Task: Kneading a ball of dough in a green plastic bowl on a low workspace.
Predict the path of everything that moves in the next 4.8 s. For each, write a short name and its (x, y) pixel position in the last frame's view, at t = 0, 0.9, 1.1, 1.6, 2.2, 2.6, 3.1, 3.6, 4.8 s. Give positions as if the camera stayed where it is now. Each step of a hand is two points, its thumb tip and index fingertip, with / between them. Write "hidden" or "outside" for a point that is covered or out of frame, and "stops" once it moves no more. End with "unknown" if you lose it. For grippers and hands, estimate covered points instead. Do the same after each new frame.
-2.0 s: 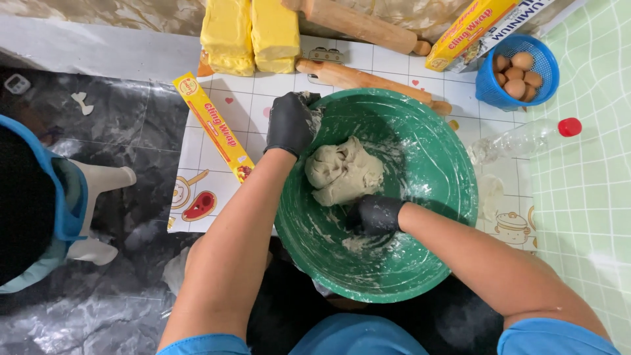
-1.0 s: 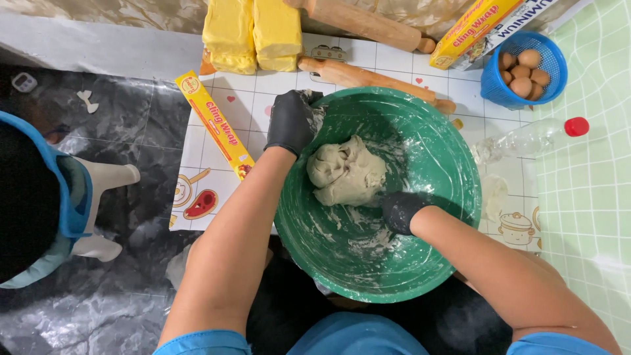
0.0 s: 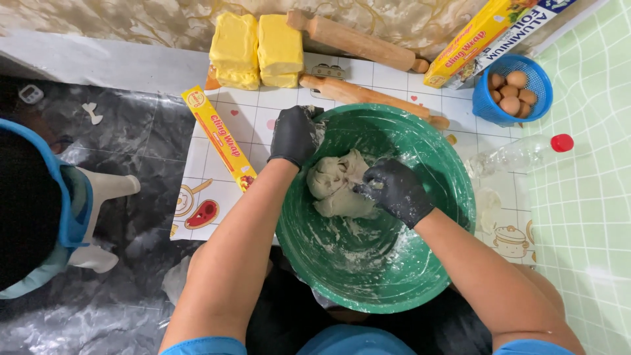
ball of white dough: (341, 185) (323, 223) (351, 242) (349, 250) (368, 223) (355, 225) (363, 230) (362, 233) (360, 226)
right hand: (359, 187)/(365, 180) (337, 245)/(335, 224) (355, 253)/(353, 239) (341, 264)/(321, 232) (342, 193)/(356, 155) (312, 201)/(310, 171) (363, 234)/(337, 203) (376, 270)/(363, 209) (375, 261)/(372, 198)

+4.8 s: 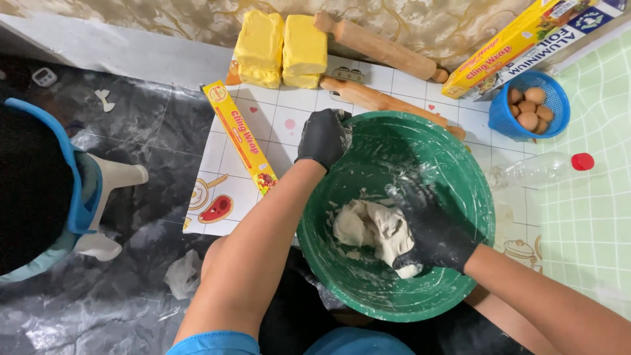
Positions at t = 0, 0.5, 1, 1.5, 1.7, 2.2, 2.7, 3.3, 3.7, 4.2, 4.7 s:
ball of white dough: (377, 231) (370, 238) (390, 219) (383, 255) (374, 242) (372, 220) (385, 225) (373, 242) (376, 235) (372, 241) (385, 237)
right hand: (388, 265)/(388, 202) (329, 222)/(323, 191) (369, 203)/(379, 181) (391, 282)/(363, 229) (336, 260)/(329, 221) (351, 146)/(360, 142) (373, 184)/(385, 166) (342, 227)/(332, 206) (334, 235)/(328, 206) (334, 228)/(327, 202) (377, 225)/(369, 202)

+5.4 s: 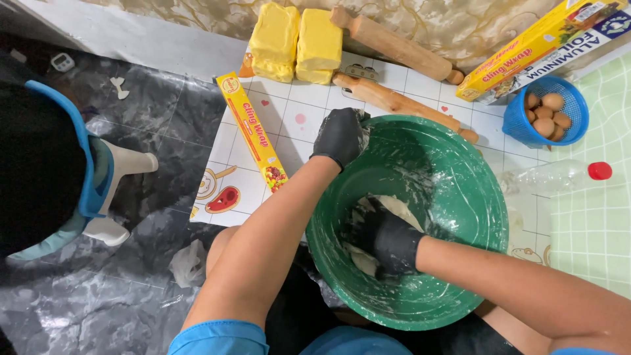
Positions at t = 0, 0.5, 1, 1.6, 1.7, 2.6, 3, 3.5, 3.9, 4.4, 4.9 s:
ball of white dough: (381, 233) (367, 215) (376, 220) (382, 210) (379, 209) (397, 220) (379, 206) (406, 190) (404, 226) (402, 217) (407, 178)
right hand: (348, 242)/(341, 210) (350, 176)/(352, 165) (383, 242)/(388, 225) (335, 220)/(331, 187) (337, 206)/(336, 181) (396, 262)/(382, 221) (349, 218)/(337, 189) (388, 189)/(411, 140) (398, 253)/(399, 216) (356, 219)/(359, 193) (411, 170)/(413, 142)

